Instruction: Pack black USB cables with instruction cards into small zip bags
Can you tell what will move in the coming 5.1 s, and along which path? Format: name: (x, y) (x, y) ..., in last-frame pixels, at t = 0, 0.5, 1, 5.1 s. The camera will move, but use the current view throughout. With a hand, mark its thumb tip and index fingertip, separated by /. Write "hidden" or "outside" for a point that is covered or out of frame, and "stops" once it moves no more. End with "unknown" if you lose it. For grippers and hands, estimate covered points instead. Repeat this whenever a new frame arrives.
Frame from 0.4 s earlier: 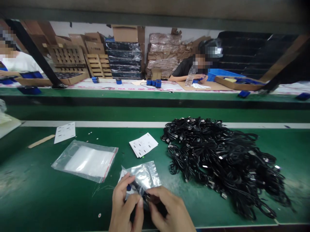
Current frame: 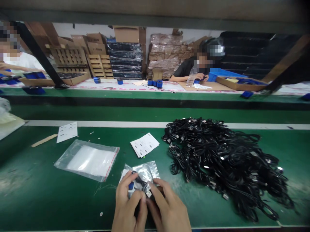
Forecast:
small zip bag with instruction card: (133, 184) (132, 188) (143, 212) hidden
coiled black USB cable: (143, 188) (139, 194) (143, 207) hidden
small clear zip bag: (147, 171) (147, 171) (147, 171) (135, 198)
left hand: (140, 196)/(145, 200) (141, 202)/(148, 210) (149, 223)/(146, 193) unknown
right hand: (153, 197)/(147, 185) (151, 194)/(149, 200) (150, 206)/(149, 214) (135, 201)/(140, 207)

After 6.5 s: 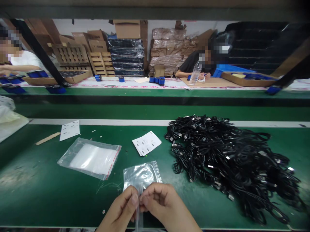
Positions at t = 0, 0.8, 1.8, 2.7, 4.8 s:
small clear zip bag: (139, 204) (129, 186) (132, 181) (117, 175) (135, 183)
white instruction card: (147, 143) (147, 143) (145, 143) (130, 201) (137, 179)
left hand: (139, 192)/(136, 210) (138, 197)/(138, 211) (130, 190)/(127, 208) (114, 182)/(114, 199) (147, 191)/(146, 203)
right hand: (140, 197)/(140, 203) (146, 199)/(142, 181) (147, 151)/(142, 149) (144, 200)/(146, 193) (182, 159)/(184, 158)

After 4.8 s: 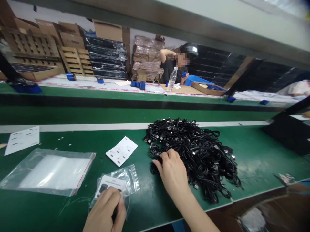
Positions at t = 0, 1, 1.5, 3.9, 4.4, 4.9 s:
small clear zip bag: (109, 191) (108, 192) (104, 194) (121, 225) outside outside
white instruction card: (110, 187) (108, 189) (101, 191) (118, 229) outside outside
coiled black USB cable: (156, 166) (131, 198) (128, 205) (122, 229) outside outside
small clear zip bag: (126, 179) (126, 179) (126, 179) (126, 179) (126, 179) (122, 186)
left hand: (122, 197)/(121, 211) (122, 199)/(125, 204) (117, 204)/(122, 208) unknown
right hand: (158, 160)/(160, 158) (140, 197)/(133, 198) (130, 214)/(118, 204) (126, 209)/(125, 217) (111, 214)/(110, 203) (127, 182)/(128, 182)

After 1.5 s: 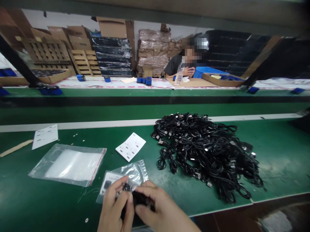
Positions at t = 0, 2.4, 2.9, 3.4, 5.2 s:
small clear zip bag: (115, 187) (132, 216) outside outside hidden
white instruction card: (112, 184) (132, 220) outside outside hidden
coiled black USB cable: (138, 198) (133, 220) outside outside hidden
small clear zip bag: (135, 173) (135, 173) (135, 173) (139, 177) (129, 185)
right hand: (140, 207)/(129, 196) (137, 202)/(136, 209) (123, 206)/(122, 195) (137, 176)/(137, 177) (134, 211)/(131, 202)

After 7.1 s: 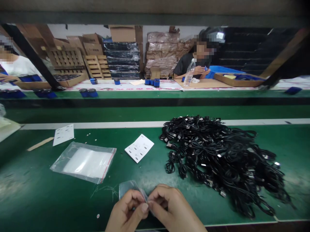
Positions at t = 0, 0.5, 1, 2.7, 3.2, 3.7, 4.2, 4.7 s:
small clear zip bag: (134, 194) (134, 196) (133, 195) (133, 187) (132, 189) (129, 185) (125, 192) (120, 193)
left hand: (147, 201)/(145, 205) (146, 198)/(143, 200) (143, 199)/(142, 202) (136, 205)/(141, 206) (139, 201)/(140, 212) (135, 199)/(135, 213) (135, 198)/(141, 202) (135, 196)/(132, 212)
right hand: (151, 202)/(147, 207) (141, 206)/(142, 210) (140, 208)/(142, 211) (145, 203)/(141, 214) (146, 205)/(141, 212) (143, 212)/(138, 191) (139, 197)/(134, 187) (145, 194)/(141, 201)

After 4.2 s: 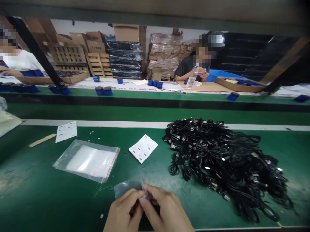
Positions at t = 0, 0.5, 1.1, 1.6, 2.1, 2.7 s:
small clear zip bag: (130, 192) (124, 193) (126, 190) (126, 190) (126, 191) (122, 186)
white instruction card: (143, 148) (143, 148) (143, 148) (142, 148) (141, 148) (148, 163)
left hand: (140, 198)/(146, 203) (140, 197)/(137, 213) (135, 192)/(133, 206) (136, 192)/(134, 206) (136, 191)/(133, 207) (129, 182)/(132, 191)
right hand: (144, 198)/(139, 188) (150, 195)/(146, 202) (134, 165)/(140, 146) (132, 157)/(138, 147) (134, 155)/(139, 144) (154, 158)/(152, 167)

